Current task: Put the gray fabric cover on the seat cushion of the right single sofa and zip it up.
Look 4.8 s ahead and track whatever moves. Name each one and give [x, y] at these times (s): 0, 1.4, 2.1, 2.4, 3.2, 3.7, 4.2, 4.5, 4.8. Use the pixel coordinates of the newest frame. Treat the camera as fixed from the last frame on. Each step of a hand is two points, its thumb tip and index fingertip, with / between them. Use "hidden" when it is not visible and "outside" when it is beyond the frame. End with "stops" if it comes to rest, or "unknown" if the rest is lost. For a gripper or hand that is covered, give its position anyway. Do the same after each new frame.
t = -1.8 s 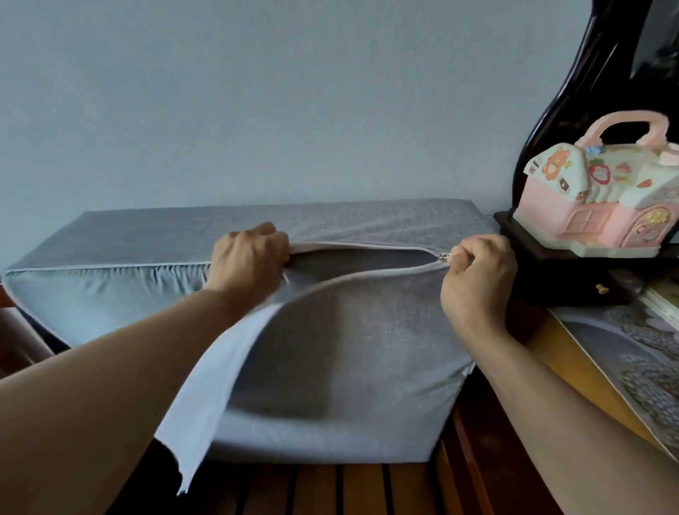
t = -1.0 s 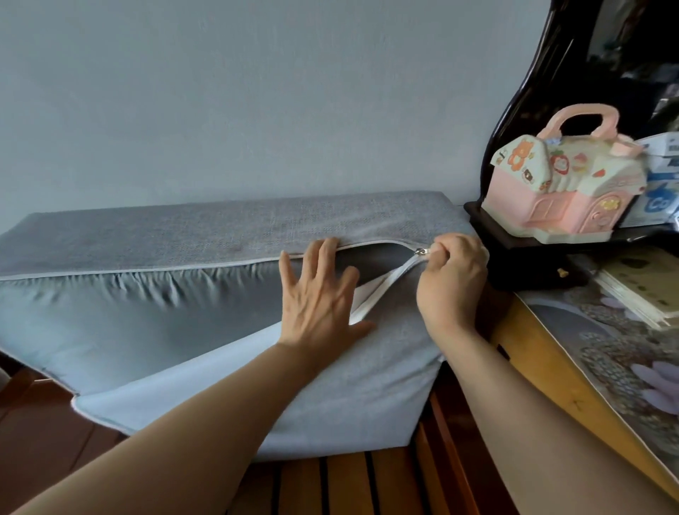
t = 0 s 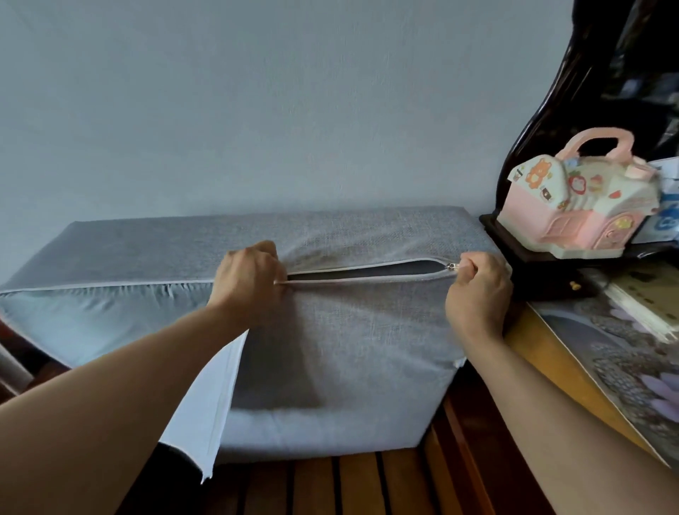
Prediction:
gray fabric cushion cover: [318, 329] [266, 313] [142, 317] [110, 321] [74, 322] [90, 319] [100, 320] [94, 331] [78, 340]
left hand: [275, 277]/[281, 280] [115, 307]/[113, 299] [37, 297]/[35, 301] [18, 297]/outside [8, 290]/[4, 295] [5, 291]/[6, 301] [16, 302]/outside [22, 309]/outside [26, 318]/outside
right hand: [472, 263]/[467, 257] [211, 269]/[206, 279] [87, 268]/[85, 275] [84, 270]/[74, 281] [8, 265]/outside [30, 294]/[47, 275] [32, 290]/[32, 280] [24, 296]/[14, 288] [8, 289]/[18, 290]

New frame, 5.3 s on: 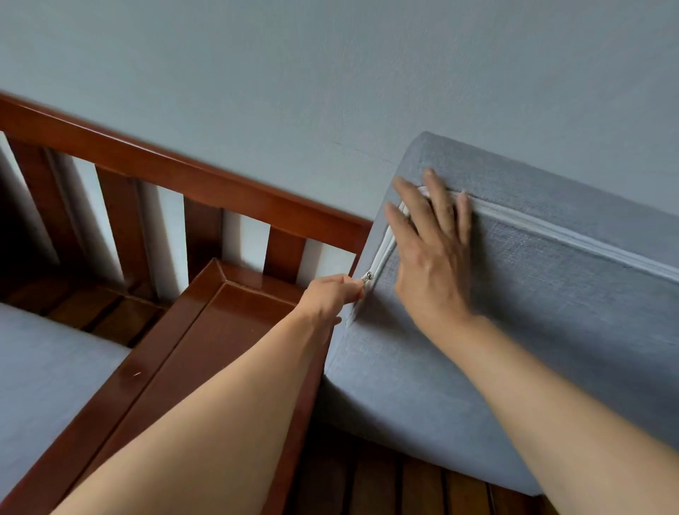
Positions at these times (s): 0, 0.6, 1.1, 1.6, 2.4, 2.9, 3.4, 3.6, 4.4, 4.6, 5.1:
gray fabric cushion cover: [515, 313] [485, 325] [499, 330] [631, 323] [667, 355] outside outside outside outside outside outside
left hand: [361, 291]/[361, 295] [338, 327]/[334, 342] [328, 331]/[334, 331] [393, 253]/[391, 241] [576, 316]/[626, 239] outside outside outside outside outside outside
right hand: [411, 232]/[391, 210] [390, 291]/[372, 264] [402, 310]/[374, 276] [512, 286]/[481, 231] outside outside outside outside outside outside outside

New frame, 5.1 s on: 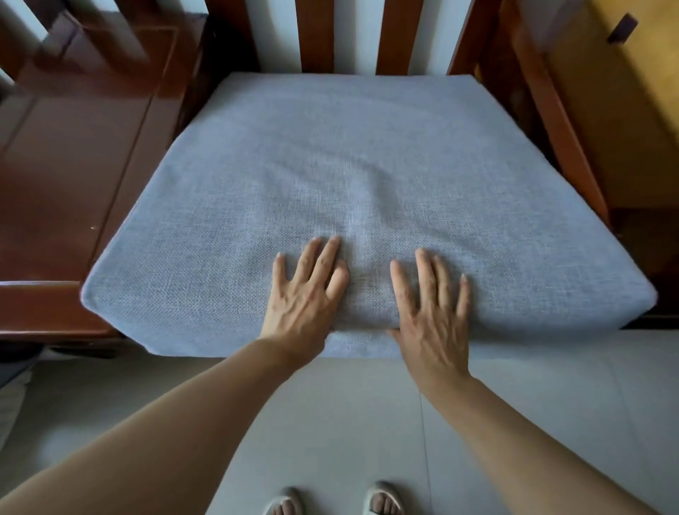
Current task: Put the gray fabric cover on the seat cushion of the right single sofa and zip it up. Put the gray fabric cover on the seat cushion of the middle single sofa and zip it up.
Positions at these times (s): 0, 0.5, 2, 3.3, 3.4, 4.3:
gray fabric cushion cover: [361, 202] [359, 213] [359, 220] [345, 218] [347, 220] [208, 353]
left hand: [313, 339]/[330, 267] [313, 356]/[334, 323] [238, 337]/[215, 303] [299, 334]/[335, 298] [297, 342]/[333, 301] outside/[30, 328]
right hand: [395, 325]/[401, 261] [395, 339]/[383, 301] [259, 347]/[258, 307] [384, 331]/[366, 295] [386, 340]/[366, 299] [292, 457]/[331, 299]

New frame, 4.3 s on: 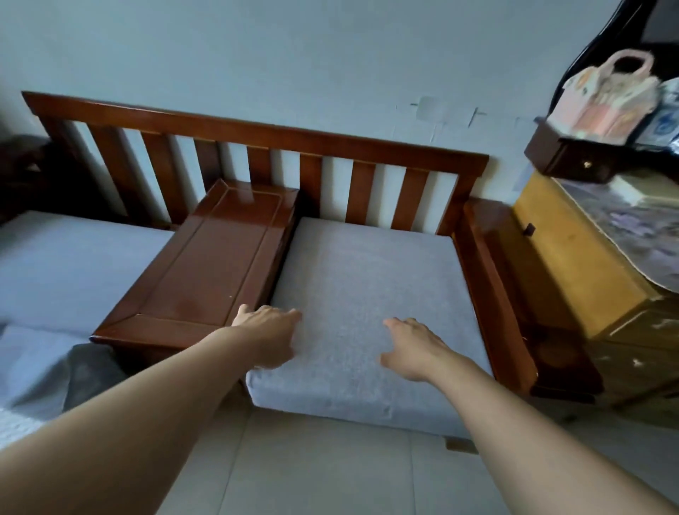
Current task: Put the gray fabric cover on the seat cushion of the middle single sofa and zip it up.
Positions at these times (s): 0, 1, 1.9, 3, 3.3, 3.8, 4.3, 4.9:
gray fabric cushion cover: [69, 292] [69, 292] [69, 292] [49, 340] [62, 348] [80, 356] [95, 359] [101, 350]
left hand: [291, 342]/[298, 315] outside outside outside outside outside [6, 483]/[14, 488] outside
right hand: [379, 354]/[386, 320] outside [17, 423]/[37, 400] [39, 451]/[34, 455] [35, 468]/[35, 469] [50, 492]/[43, 491] [55, 493]/[49, 495] [18, 486]/[22, 486]

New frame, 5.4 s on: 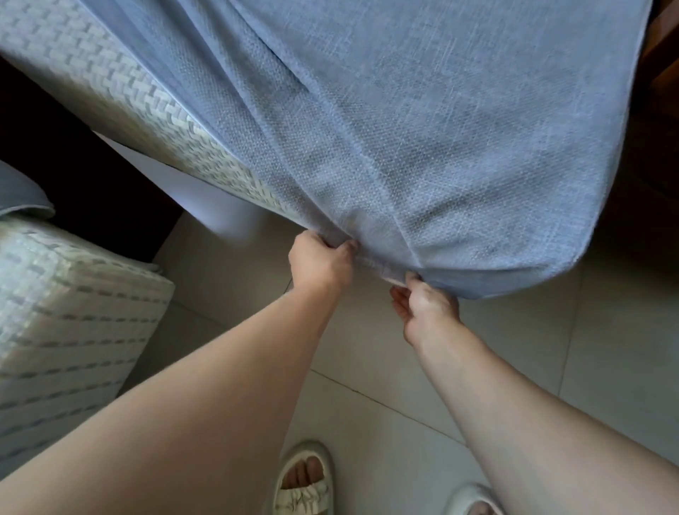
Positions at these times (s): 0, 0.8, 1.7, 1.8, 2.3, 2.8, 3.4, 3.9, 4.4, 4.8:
gray fabric cushion cover: [414, 127] [399, 126] [401, 115] [399, 99] [395, 92] [350, 57] [317, 83] [330, 72] [328, 72] [327, 80]
woven-top seat cushion: [127, 106] [127, 106] [127, 106] [127, 106] [127, 106] [127, 106] [127, 106] [127, 106] [25, 37] [29, 45]
left hand: [355, 241]/[349, 247] [462, 301]/[458, 286] [412, 273]/[411, 261] [372, 249]/[380, 244] [304, 213]/[302, 212] [227, 163]/[231, 168] [223, 193]/[230, 193] [280, 206]/[294, 205] [273, 213]/[279, 206] [277, 202]/[280, 192]
right hand: [401, 271]/[406, 276] [499, 268]/[490, 267] [464, 300]/[464, 284] [444, 303]/[439, 291] [357, 249]/[356, 242] [317, 246]/[325, 226] [290, 221]/[292, 218] [270, 229]/[261, 217] [266, 183]/[235, 132] [263, 162]/[235, 120]

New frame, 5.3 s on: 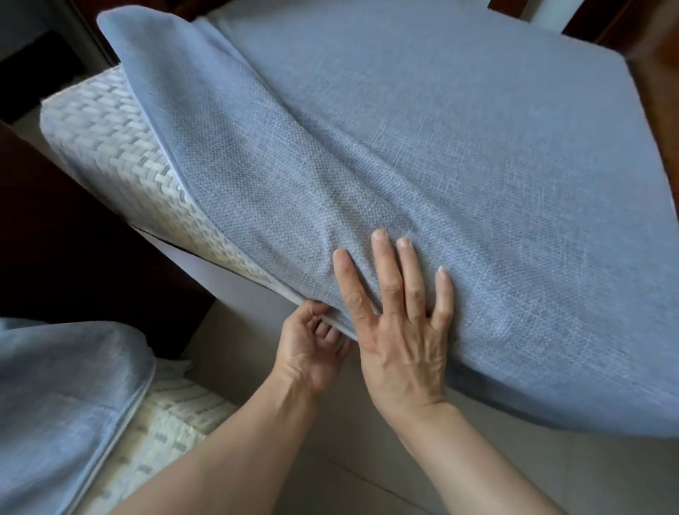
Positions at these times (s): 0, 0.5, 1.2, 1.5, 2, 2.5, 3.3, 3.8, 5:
gray fabric cushion cover: [414, 191] [500, 90] [569, 14] outside outside outside hidden hidden outside
woven-top seat cushion: [133, 175] [97, 79] [80, 14] outside outside outside outside outside outside
left hand: [336, 307]/[336, 305] [347, 250]/[350, 251] [370, 195]/[374, 211] [388, 154]/[387, 178] outside outside outside outside outside
right hand: [369, 290]/[351, 245] [447, 287]/[448, 168] [523, 175]/[511, 34] [531, 102]/outside unknown

